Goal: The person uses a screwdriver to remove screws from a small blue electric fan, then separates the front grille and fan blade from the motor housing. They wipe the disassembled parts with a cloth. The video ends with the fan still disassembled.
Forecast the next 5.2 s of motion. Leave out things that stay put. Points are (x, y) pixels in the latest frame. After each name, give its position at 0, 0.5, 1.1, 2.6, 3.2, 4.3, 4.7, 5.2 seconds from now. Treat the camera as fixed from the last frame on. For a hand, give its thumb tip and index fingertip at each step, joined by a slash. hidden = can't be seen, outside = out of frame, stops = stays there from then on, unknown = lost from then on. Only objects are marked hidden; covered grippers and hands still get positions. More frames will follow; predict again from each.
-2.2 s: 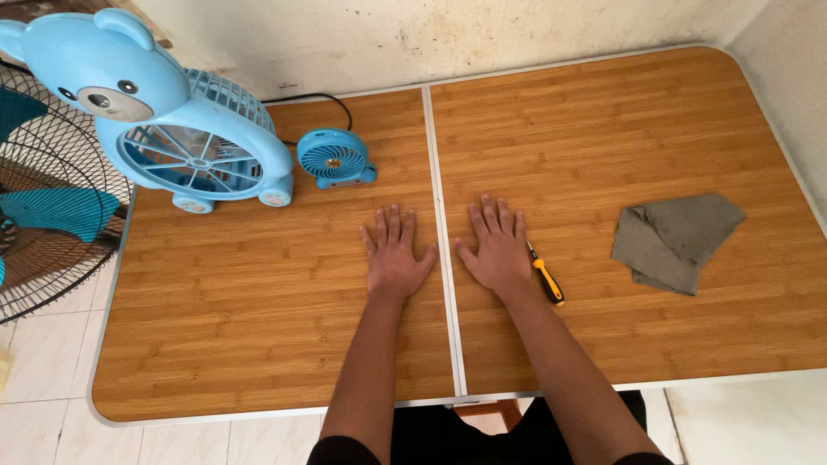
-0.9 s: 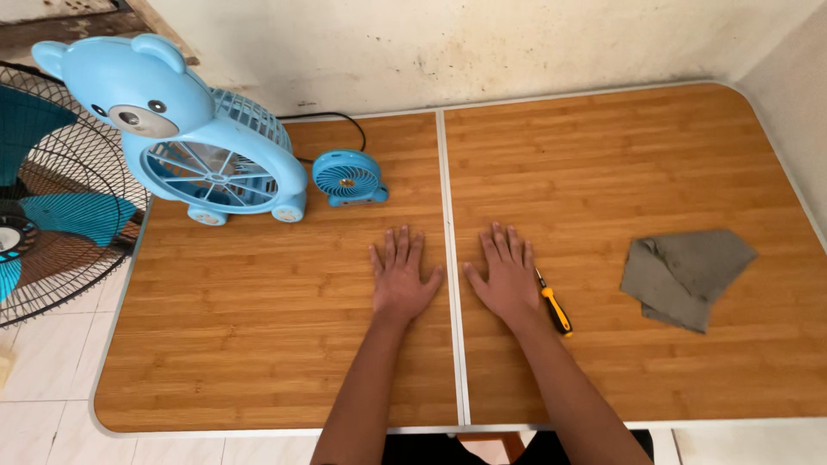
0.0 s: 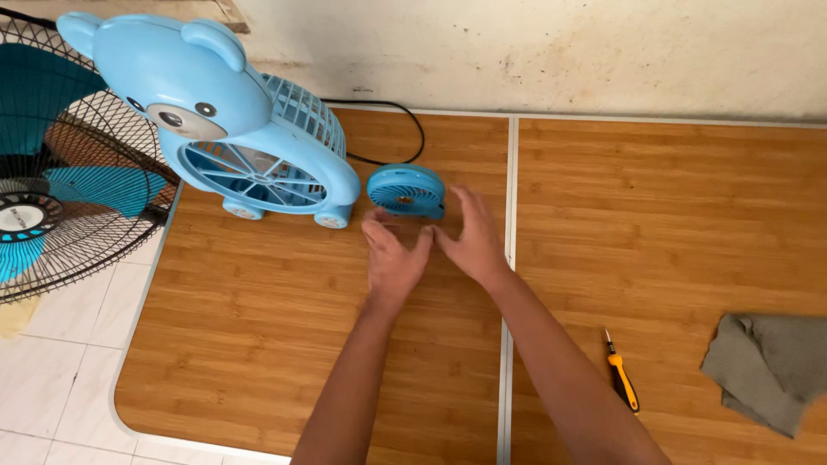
small blue electric fan: (406, 192) (413, 192) (474, 235) (559, 354) (564, 362) stops
yellow and black screwdriver: (620, 376) (620, 376) (620, 376) (642, 360) (632, 311) (616, 307) (614, 307) (604, 305)
left hand: (430, 229)/(383, 210) (451, 220)/(388, 188) (487, 267)/(457, 222) (543, 332)/(534, 294) (548, 344)/(549, 303) (553, 353)/(548, 308) stops
right hand: (434, 228)/(453, 187) (426, 221)/(441, 199) (483, 281)/(490, 260) (632, 359)/(644, 346) (616, 316)/(631, 294) (599, 309)/(602, 303) (597, 309)/(599, 304) (583, 317)/(621, 277)

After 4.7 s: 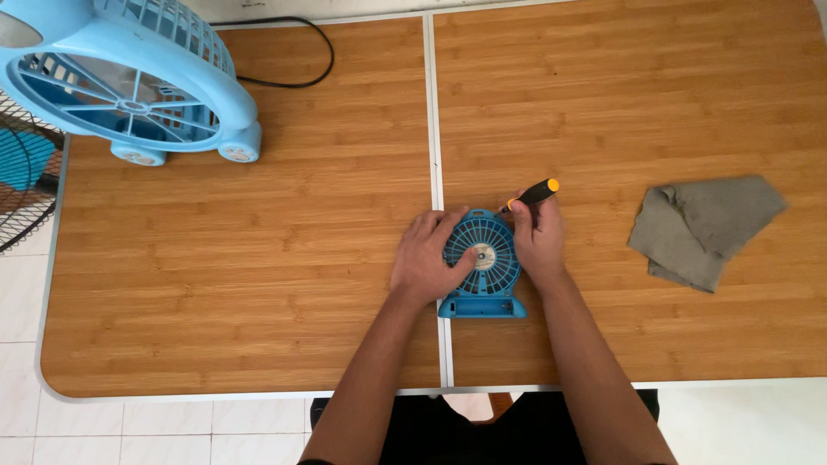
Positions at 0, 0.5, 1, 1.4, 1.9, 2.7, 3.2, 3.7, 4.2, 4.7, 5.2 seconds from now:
yellow and black screwdriver: (530, 196) (513, 193) (508, 194) (510, 191) (511, 196) (502, 194) (501, 197) (505, 202) stops
right hand: (516, 203)/(519, 198) (499, 210)/(531, 162) (494, 200)/(509, 168) (494, 200)/(518, 171) (494, 194)/(512, 169) (489, 203)/(493, 161) (496, 203)/(492, 170) (497, 203)/(501, 171) (498, 205)/(503, 170) (502, 206)/(507, 168) (504, 206)/(503, 175)

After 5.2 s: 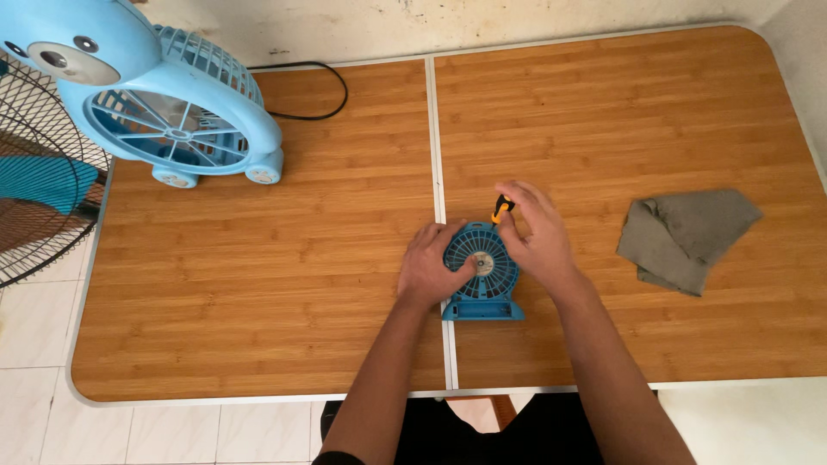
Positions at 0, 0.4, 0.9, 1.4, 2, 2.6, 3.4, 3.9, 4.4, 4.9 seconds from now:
yellow and black screwdriver: (501, 208) (503, 210) (501, 208) (503, 209) (507, 208) (510, 204) (536, 204) (521, 210) (509, 215) hidden
right hand: (501, 214)/(499, 187) (506, 216)/(499, 188) (500, 221)/(496, 188) (493, 221)/(495, 194) (500, 215)/(500, 185) (507, 212)/(511, 177) (537, 212)/(519, 184) (502, 233)/(493, 222) (502, 235)/(492, 225) (496, 228)/(494, 222)

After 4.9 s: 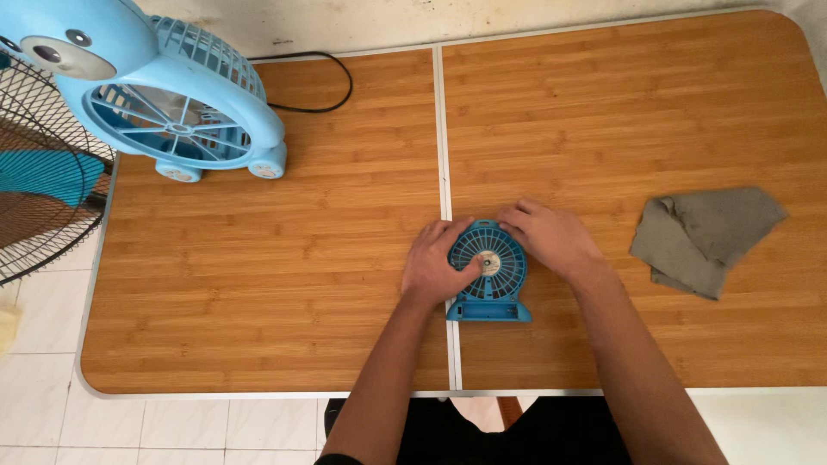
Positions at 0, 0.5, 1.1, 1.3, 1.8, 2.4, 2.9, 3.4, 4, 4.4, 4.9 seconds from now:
yellow and black screwdriver: hidden hidden hidden (535, 226) (552, 223) (574, 220) (577, 220) (504, 201) (500, 209) (498, 209) (488, 211)
right hand: (504, 227)/(501, 220) (507, 234)/(495, 218) (513, 233)/(502, 221) (525, 219)/(522, 211) (533, 233)/(532, 224) (555, 225)/(568, 201) (558, 231)/(586, 201) (483, 211)/(508, 175) (479, 219)/(504, 182) (479, 219)/(500, 186) (470, 221)/(483, 195)

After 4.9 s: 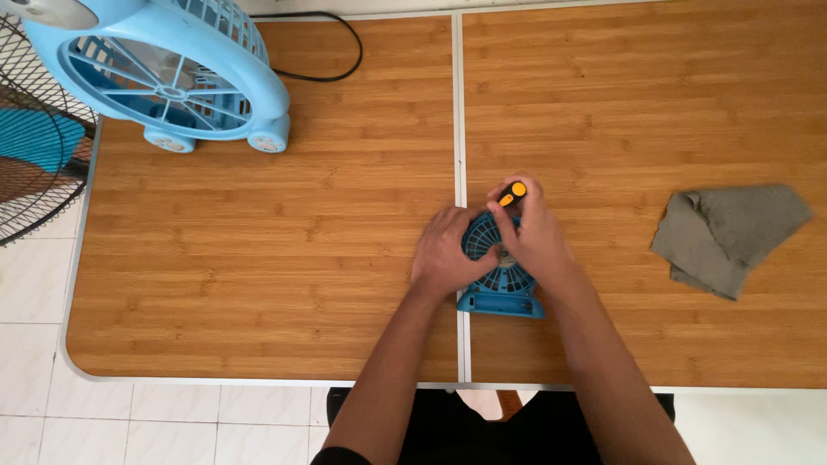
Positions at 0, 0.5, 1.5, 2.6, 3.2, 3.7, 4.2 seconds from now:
yellow and black screwdriver: (509, 196) (501, 192) stops
right hand: (489, 206)/(505, 178) (483, 200)/(503, 170) (488, 201)/(488, 173) (483, 206)/(481, 169) (491, 199)/(486, 161) (486, 202)/(482, 168) (490, 199)/(490, 170)

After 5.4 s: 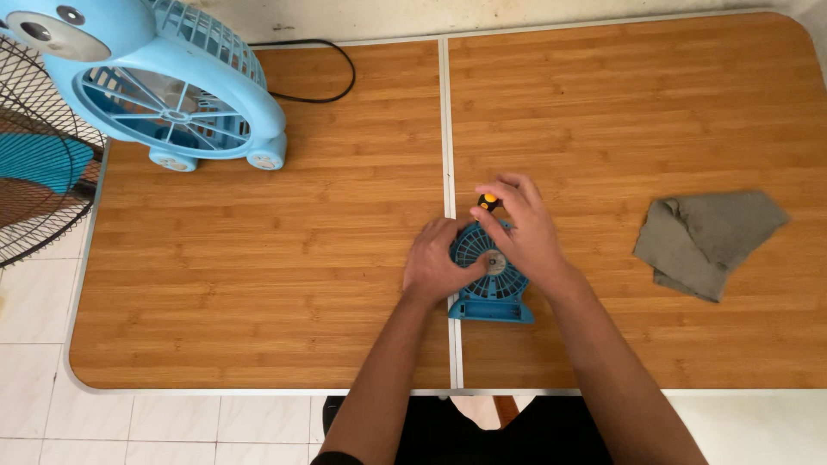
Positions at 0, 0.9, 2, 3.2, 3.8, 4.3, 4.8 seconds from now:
right hand: (474, 213)/(480, 187) (472, 219)/(470, 188) (477, 218)/(476, 187) (469, 221)/(487, 225) stops

